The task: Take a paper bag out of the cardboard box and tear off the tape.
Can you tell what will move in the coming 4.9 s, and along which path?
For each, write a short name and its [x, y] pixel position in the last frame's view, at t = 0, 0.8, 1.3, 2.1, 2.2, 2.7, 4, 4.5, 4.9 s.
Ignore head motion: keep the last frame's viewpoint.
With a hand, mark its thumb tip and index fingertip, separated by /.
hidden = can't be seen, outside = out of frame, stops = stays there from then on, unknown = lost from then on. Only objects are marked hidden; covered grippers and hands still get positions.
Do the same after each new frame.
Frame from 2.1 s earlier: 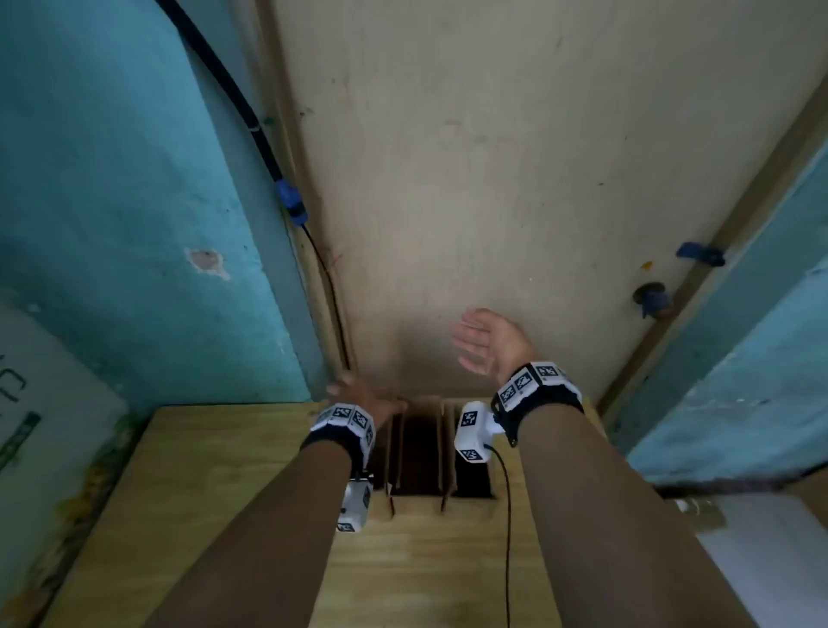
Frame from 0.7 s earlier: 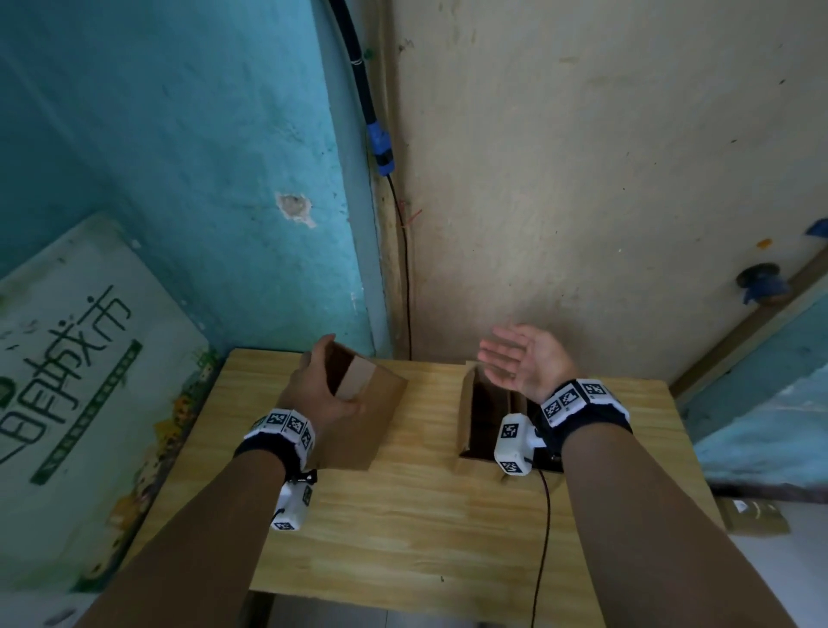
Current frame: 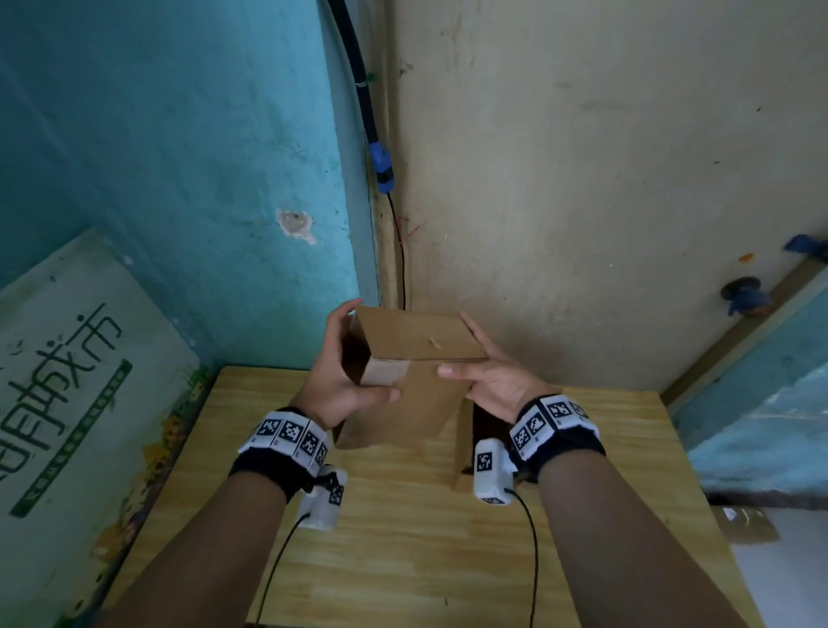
small cardboard box with pale torn edges: [404, 373] [430, 344] [426, 351] [421, 357] [419, 359] [406, 363] [419, 395] [411, 400] [373, 383]
strip of clear tape: [433, 344] [427, 335] [421, 349] [417, 357] [414, 360] [404, 358] [436, 370] [413, 380] [447, 379]
left hand: [399, 395]/[365, 306] [427, 373]/[421, 292] [427, 386]/[409, 306] [419, 394]/[409, 313] [415, 396]/[407, 315] [407, 396]/[390, 316] [398, 422]/[382, 316] [393, 426]/[383, 329] [351, 424]/[324, 341]
right hand: [438, 380]/[452, 316] [436, 369]/[455, 306] [433, 383]/[447, 323] [433, 325]/[434, 335] [430, 330]/[433, 341] [423, 334]/[425, 338] [447, 329]/[451, 330] [431, 347]/[437, 347] [460, 313]/[456, 347]

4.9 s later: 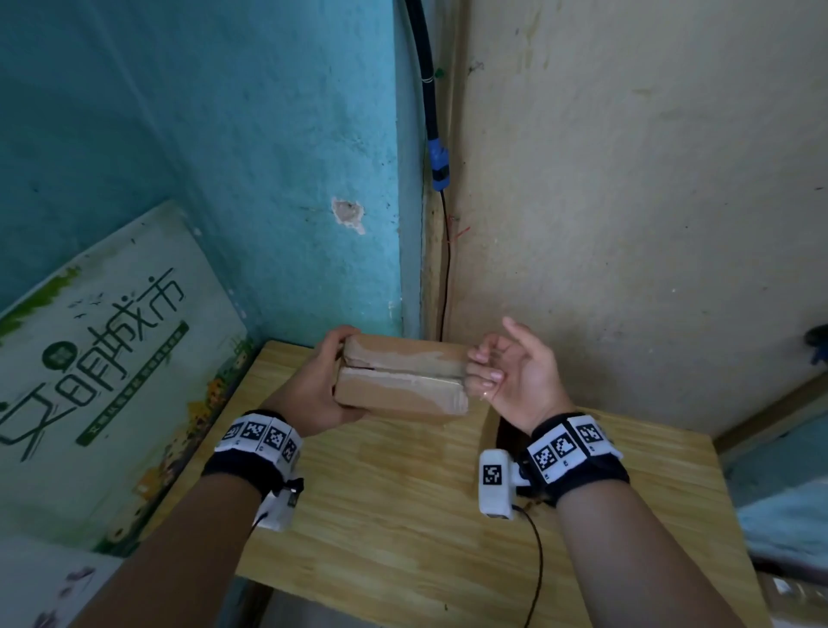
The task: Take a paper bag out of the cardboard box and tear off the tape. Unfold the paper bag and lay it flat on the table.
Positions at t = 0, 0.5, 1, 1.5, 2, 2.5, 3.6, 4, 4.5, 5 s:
small cardboard box with pale torn edges: [402, 378] [392, 369] [400, 406] [374, 384] [392, 423] [387, 416] [334, 374] [343, 397] [343, 427] [336, 434]
strip of clear tape: [476, 386] [481, 377] [470, 373] [453, 371] [467, 370] [465, 344] [398, 442] [400, 493] [407, 505] [413, 516]
left hand: [375, 414]/[361, 331] [359, 408]/[347, 327] [360, 431]/[352, 353] [335, 422]/[320, 368] [357, 452]/[345, 381] [343, 440]/[340, 379] [310, 403]/[290, 372] [319, 423]/[291, 387] [318, 437]/[301, 396] [313, 445]/[289, 409]
right hand: [499, 321]/[489, 355] [466, 379]/[484, 317] [480, 377]/[463, 351] [476, 375]/[460, 376] [452, 370]/[445, 338] [468, 352]/[460, 358] [405, 451]/[420, 429] [402, 471]/[418, 485] [413, 517]/[439, 485] [419, 508]/[424, 524]

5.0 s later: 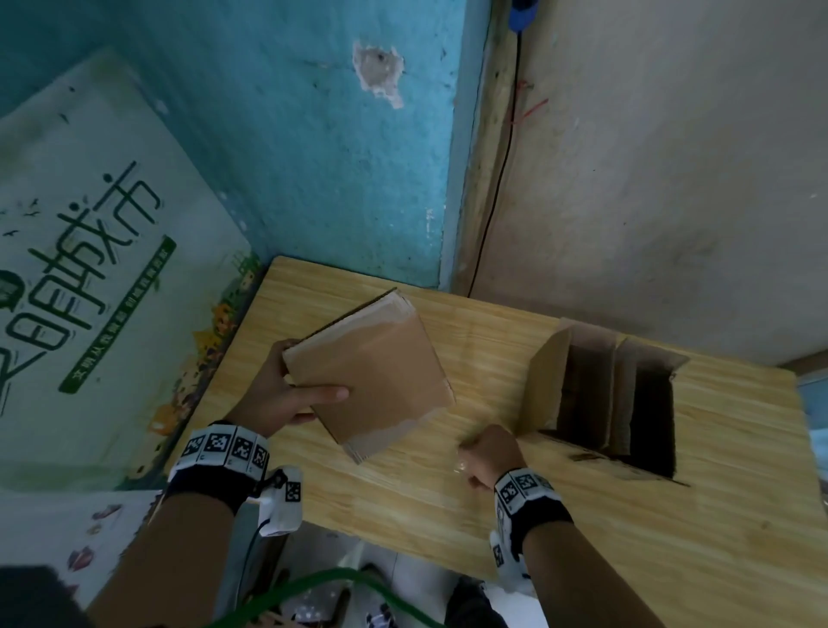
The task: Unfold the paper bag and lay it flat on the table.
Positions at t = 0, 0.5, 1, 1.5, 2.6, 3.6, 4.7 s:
small cardboard box with pale torn edges: [370, 375] [373, 378] [373, 373] [389, 379] [388, 387] [436, 413] [430, 456]
strip of clear tape: [462, 466] [461, 458] [459, 449] [470, 453] stops
left hand: [344, 391]/[311, 345] [350, 393]/[312, 350] [353, 391]/[310, 351] [370, 397]/[326, 353] [356, 379]/[328, 346] [359, 387]/[351, 394] [397, 418]/[412, 373]
right hand: [462, 448]/[469, 466] [436, 445]/[496, 408] [463, 463]/[486, 402] [485, 443]/[487, 441] [438, 439]/[477, 366] [475, 389]/[491, 363] [471, 449]/[452, 387]

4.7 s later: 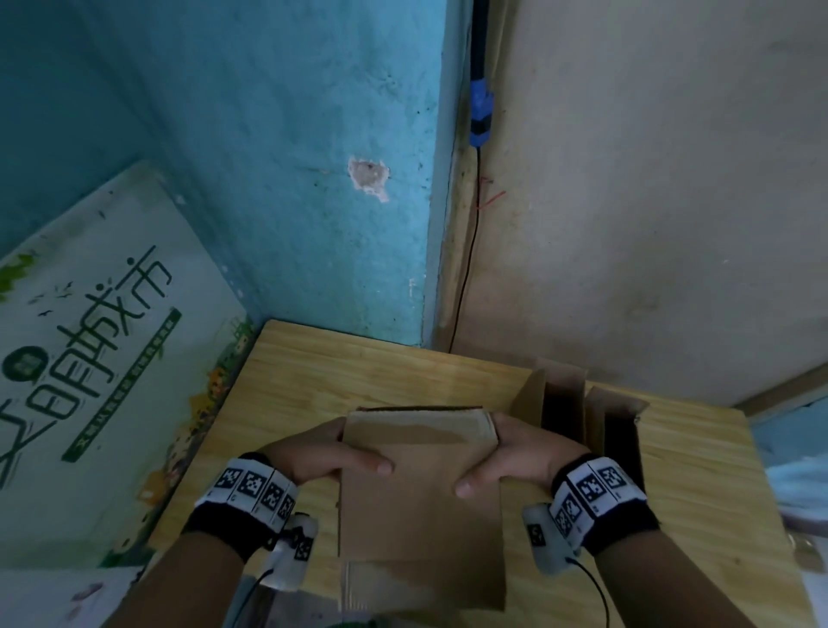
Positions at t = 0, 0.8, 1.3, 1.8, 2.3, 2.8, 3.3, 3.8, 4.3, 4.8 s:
small cardboard box with pale torn edges: [420, 505] [460, 478] [437, 445] [459, 433] [383, 414] [335, 429] [325, 407] [314, 392] [306, 387] [304, 379]
left hand: [390, 469]/[401, 427] [418, 473]/[399, 382] [387, 409]/[393, 399] [383, 439]/[376, 388] [337, 446]/[333, 449] [300, 463]/[289, 474] [300, 427]/[256, 417] [338, 460]/[326, 385] [320, 446]/[322, 386] [325, 395]/[307, 380]
right hand: [458, 495]/[438, 437] [498, 396]/[529, 363] [504, 427]/[502, 396] [513, 422]/[507, 398] [477, 368]/[480, 331] [476, 366]/[465, 359] [457, 367]/[450, 360] [457, 344]/[447, 333] [519, 366]/[493, 354] [598, 421]/[580, 396]

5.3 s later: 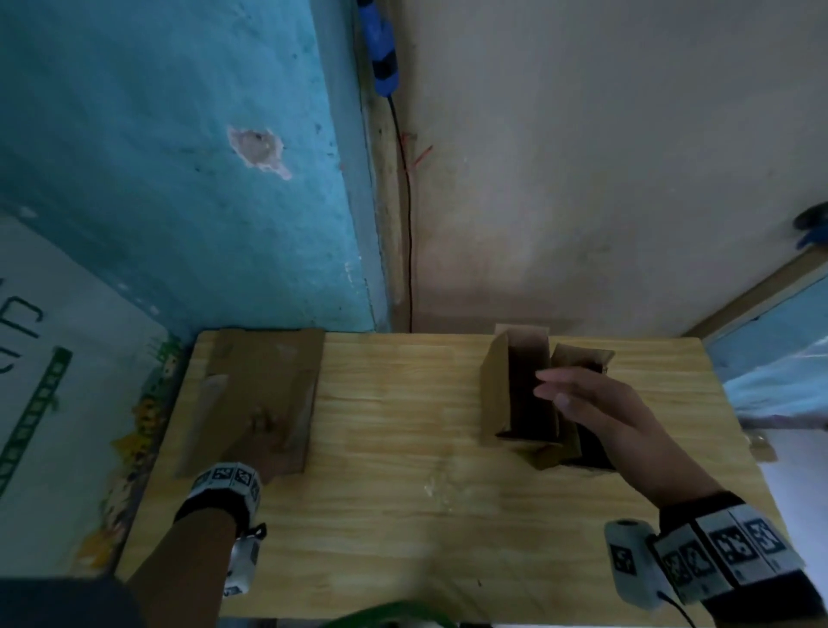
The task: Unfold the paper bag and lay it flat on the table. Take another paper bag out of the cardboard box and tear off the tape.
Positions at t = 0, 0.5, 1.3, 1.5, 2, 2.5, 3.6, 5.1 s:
small cardboard box with pale torn edges: [255, 401] [257, 401] [252, 394] [255, 392] [253, 399] [250, 400] [254, 401] [235, 391]
small plain brown cardboard box: [517, 390] [517, 390] [517, 390] [517, 390] [517, 390] [517, 390] [517, 384] [443, 381]
left hand: [287, 438]/[272, 420] [280, 464]/[270, 409] [285, 444]/[273, 399] [286, 439]/[274, 402] [287, 474]/[278, 409] [292, 416]/[280, 407] [291, 443]/[285, 436] [423, 428]/[400, 342]
right hand: [561, 394]/[541, 375] [529, 394]/[517, 379] [501, 378]/[486, 364] [502, 378]/[489, 362] [522, 387]/[513, 363] [546, 390]/[538, 371] [521, 404]/[530, 386] [485, 434]/[515, 379]

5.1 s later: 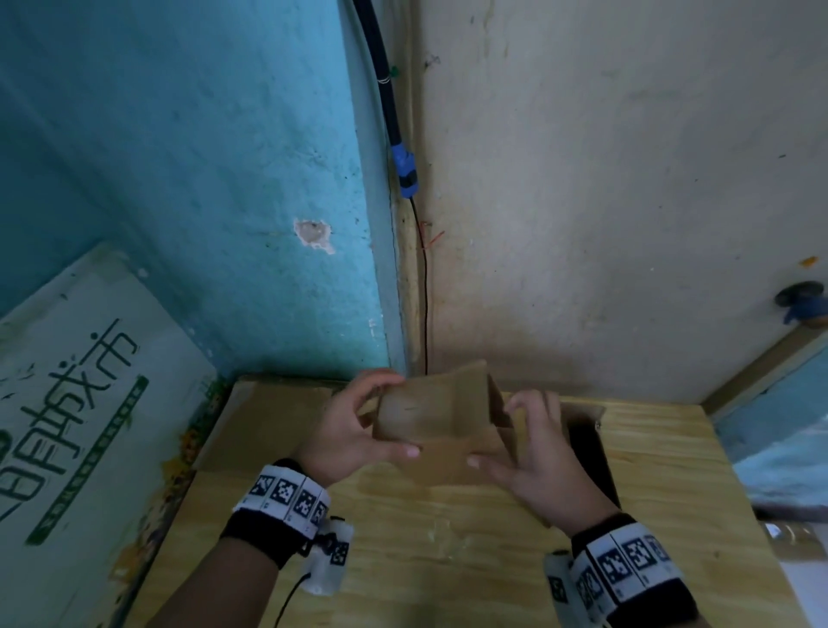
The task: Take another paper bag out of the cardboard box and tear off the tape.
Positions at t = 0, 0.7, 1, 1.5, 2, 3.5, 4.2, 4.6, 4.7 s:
small plain brown cardboard box: [442, 422] [474, 441] [471, 417] [485, 427] [576, 362] [546, 421] [533, 422] stops
strip of clear tape: hidden hidden [423, 380] [394, 379] [350, 380] [394, 503] [427, 512] [448, 518] [448, 502]
left hand: [417, 449]/[404, 380] [446, 423]/[435, 392] [398, 382]/[390, 371] [361, 386]/[359, 384] [375, 406]/[377, 396] [452, 556]/[419, 491] [457, 515]/[453, 491] [426, 474]/[431, 464] [430, 464]/[435, 451]
right hand: [469, 459]/[495, 413] [475, 491]/[485, 412] [473, 464]/[506, 392] [504, 439]/[529, 397] [594, 378]/[590, 371] [565, 434]/[567, 419] [553, 435]/[563, 409] stops

